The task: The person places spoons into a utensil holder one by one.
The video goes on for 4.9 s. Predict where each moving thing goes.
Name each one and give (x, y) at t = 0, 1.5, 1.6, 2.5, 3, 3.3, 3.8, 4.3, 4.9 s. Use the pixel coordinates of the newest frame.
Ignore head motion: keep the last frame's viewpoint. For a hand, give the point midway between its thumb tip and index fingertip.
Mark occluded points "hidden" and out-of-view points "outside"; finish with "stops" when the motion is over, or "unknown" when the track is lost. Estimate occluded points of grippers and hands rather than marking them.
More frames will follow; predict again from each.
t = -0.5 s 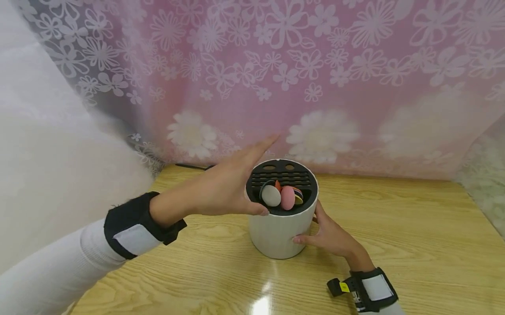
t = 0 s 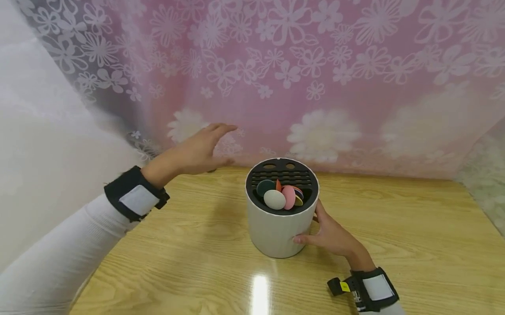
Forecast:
dark blue spoon: hidden (201, 176) (201, 177) (231, 175) (254, 139) (266, 159) (265, 186) stops
left hand: (240, 147) (199, 179) (199, 181) (236, 181) (263, 151) (271, 165) (273, 163) (286, 158) (258, 187)

